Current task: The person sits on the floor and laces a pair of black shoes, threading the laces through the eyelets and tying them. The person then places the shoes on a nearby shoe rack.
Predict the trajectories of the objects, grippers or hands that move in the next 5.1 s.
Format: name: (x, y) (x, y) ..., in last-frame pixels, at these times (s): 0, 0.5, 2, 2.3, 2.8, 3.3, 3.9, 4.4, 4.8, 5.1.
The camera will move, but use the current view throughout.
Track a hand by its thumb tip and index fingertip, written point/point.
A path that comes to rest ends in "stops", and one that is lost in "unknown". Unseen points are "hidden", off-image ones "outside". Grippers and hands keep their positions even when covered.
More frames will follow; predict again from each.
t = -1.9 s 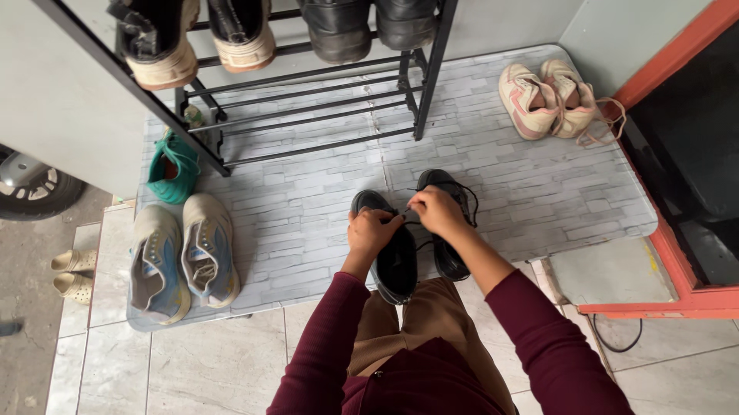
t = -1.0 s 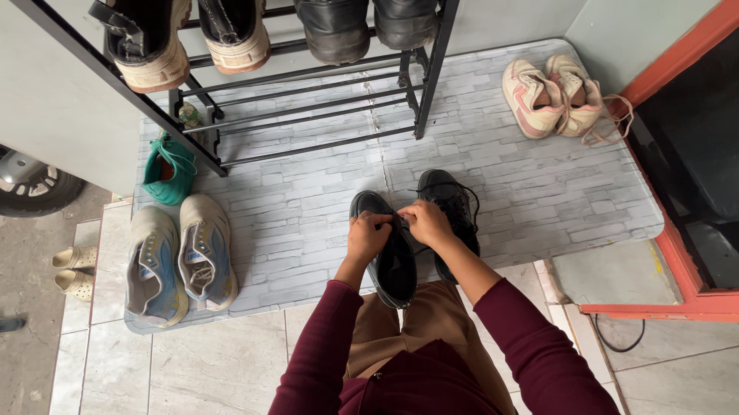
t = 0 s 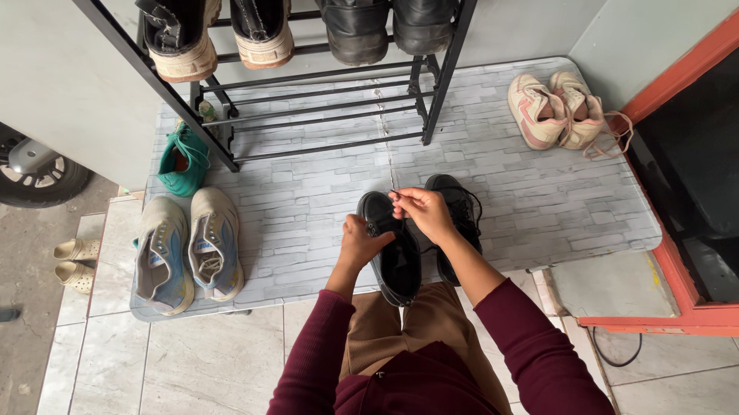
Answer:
black shoelace: (388, 214) (378, 229) (385, 222) (385, 221) (383, 207) (376, 213) (380, 216) (384, 208) (384, 205) (393, 178)
left hand: (392, 236)/(361, 220) (379, 237)/(367, 226) (349, 216)/(348, 212) (352, 216)/(356, 212) (355, 201)/(356, 191) (374, 212)/(376, 210) (378, 216)/(380, 213) (383, 218)/(383, 204) (378, 223)/(381, 216) (373, 219)/(373, 216)
right hand: (398, 200)/(392, 196) (386, 224)/(384, 222) (420, 194)/(419, 187) (432, 200)/(429, 199) (406, 180)/(401, 174) (382, 212)/(378, 204) (384, 216)/(383, 207) (389, 204)/(387, 199) (392, 188)/(387, 188) (430, 140)/(427, 136)

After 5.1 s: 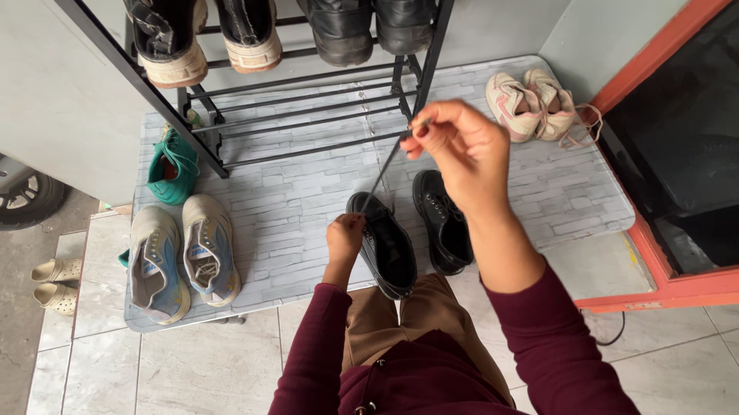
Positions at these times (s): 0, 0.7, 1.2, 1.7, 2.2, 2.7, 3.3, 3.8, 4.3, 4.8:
black shoe: (385, 244) (387, 239) (402, 241) (398, 235) (398, 235) (398, 244) stops
black shoelace: (382, 173) (399, 161) (444, 165) (451, 205) (407, 226) (391, 225) (393, 225) (388, 220) (359, 214) (370, 224)
left hand: (362, 216)/(362, 214) (386, 232)/(360, 202) (406, 215)/(404, 208) (433, 297)/(434, 295) (426, 276)/(424, 274) (390, 246)/(377, 232) (392, 246)/(381, 229) (382, 219)/(382, 215) (300, 214)/(299, 215) (316, 220)/(298, 210)
right hand: (421, 129)/(418, 125) (434, 101)/(428, 94) (505, 94)/(501, 89) (473, 114)/(469, 113) (406, 197)/(400, 193) (397, 224)/(395, 222) (397, 221)/(395, 217) (395, 219)/(402, 210) (401, 224)/(405, 220) (426, 220)/(423, 214)

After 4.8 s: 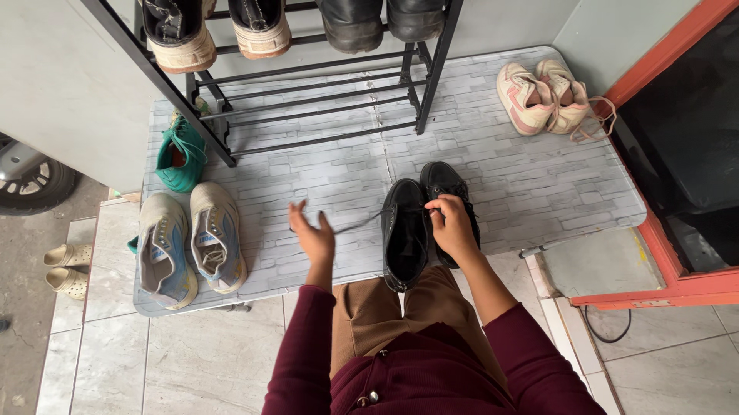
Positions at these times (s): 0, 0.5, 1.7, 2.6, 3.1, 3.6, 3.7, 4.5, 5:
black shoelace: (375, 216) (387, 215) (396, 209) (375, 210) (374, 207) (377, 210) (379, 210) (406, 211) (407, 212)
left hand: (321, 211)/(303, 200) (386, 216)/(388, 209) (389, 214)/(384, 199) (365, 209)/(369, 209) (370, 214)/(356, 189) (368, 207)/(371, 206) (370, 205)/(373, 203) (408, 217)/(406, 204) (410, 217)/(406, 209)
right hand: (432, 212)/(429, 206) (420, 222)/(423, 218) (418, 147)/(402, 137) (388, 183)/(389, 181) (379, 208)/(377, 204) (394, 201)/(389, 197) (412, 195)/(408, 190) (429, 228)/(422, 216) (428, 227)/(422, 215)

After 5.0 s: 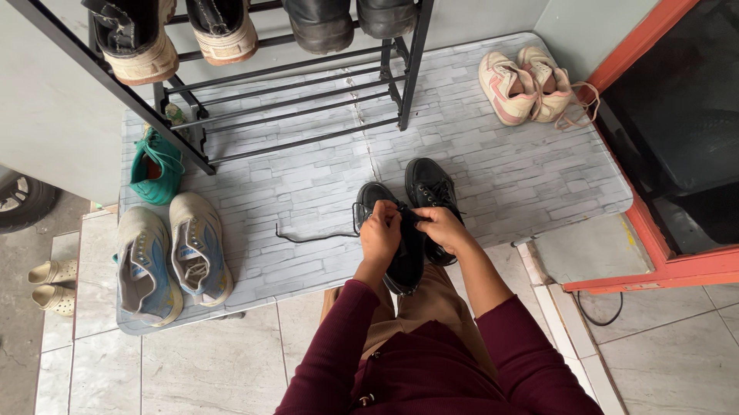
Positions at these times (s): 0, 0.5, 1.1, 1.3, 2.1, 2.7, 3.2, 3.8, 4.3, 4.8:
black shoelace: (394, 211) (402, 209) (396, 211) (396, 210) (388, 216) (385, 216) (370, 221) (369, 222) (362, 225) (363, 224)
left hand: (398, 215)/(393, 208) (400, 213)/(394, 208) (367, 227)/(361, 208) (364, 234)/(351, 203) (355, 224)/(355, 222) (367, 230)/(361, 224) (374, 244)/(365, 226) (367, 245)/(368, 229) (367, 245)/(369, 232) (358, 235)/(368, 229)
right hand: (416, 224)/(410, 212) (415, 215)/(409, 214) (448, 188)/(449, 185) (491, 165)/(499, 163) (432, 206)/(429, 205) (425, 181)/(418, 168) (392, 210)/(385, 206) (388, 214)/(386, 214) (373, 218)/(374, 214) (373, 222)/(377, 218)

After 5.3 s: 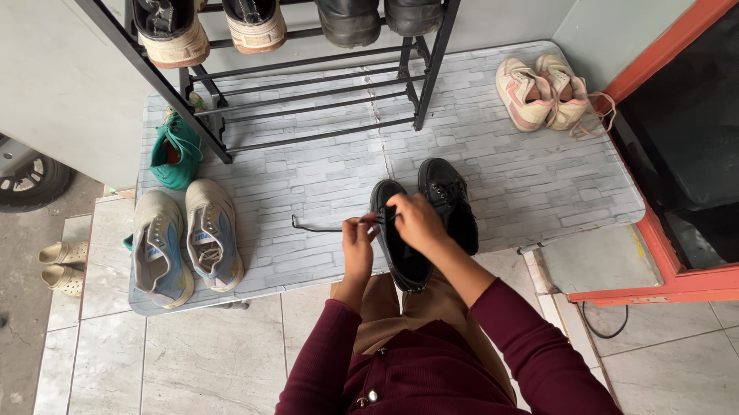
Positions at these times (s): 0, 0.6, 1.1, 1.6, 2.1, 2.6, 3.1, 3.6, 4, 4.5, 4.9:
black shoelace: (375, 220) (385, 222) (361, 241) (351, 243) (356, 235) (396, 217) (407, 219) (409, 217) (413, 219) stops
left hand: (362, 221)/(363, 220) (361, 227)/(363, 227) (338, 258)/(335, 258) (314, 235)/(309, 243) (302, 219)/(301, 220) (394, 220)/(394, 216) (404, 222)/(404, 220) (409, 222)/(407, 220) (409, 222)/(409, 220) (377, 216)/(374, 203) (378, 234)/(376, 225)
right hand: (399, 216)/(393, 205) (424, 195)/(420, 188) (378, 208)/(378, 205) (368, 221)/(370, 215) (416, 200)/(413, 196) (426, 228)/(427, 217) (423, 228)/(419, 223) (421, 229)/(417, 222) (422, 222)/(418, 220) (459, 199)/(460, 196) (509, 179)/(510, 174)

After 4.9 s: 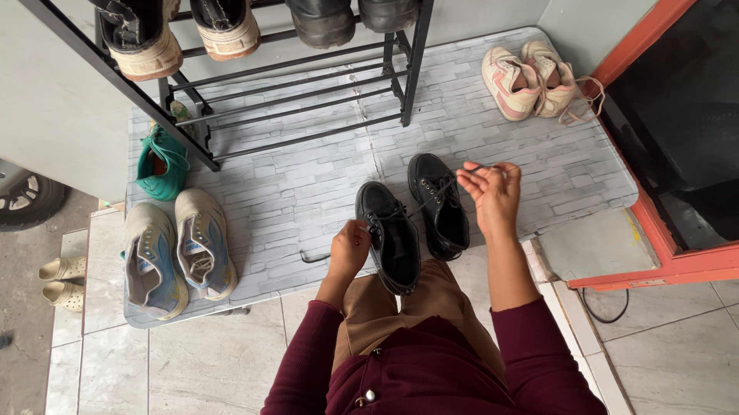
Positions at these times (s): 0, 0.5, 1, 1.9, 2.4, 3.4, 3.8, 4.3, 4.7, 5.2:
black shoelace: (403, 216) (407, 214) (379, 227) (374, 230) (373, 232) (355, 253) (341, 230) (349, 211) (356, 210) (385, 221)
left hand: (367, 234)/(365, 224) (355, 232)/(352, 227) (384, 246)/(370, 231) (377, 246)/(372, 230) (367, 235)/(365, 232) (334, 261)/(335, 257) (335, 239)/(351, 236) (319, 213)/(326, 207) (310, 206)/(308, 196) (377, 217)/(380, 218)
right hand: (493, 169)/(494, 164) (507, 157)/(513, 151) (395, 223)/(391, 221) (387, 232)/(384, 231) (385, 232)/(384, 229) (364, 232)/(364, 228) (349, 230)/(351, 225) (381, 211)/(386, 211) (388, 212)/(395, 212) (407, 231)/(409, 222)

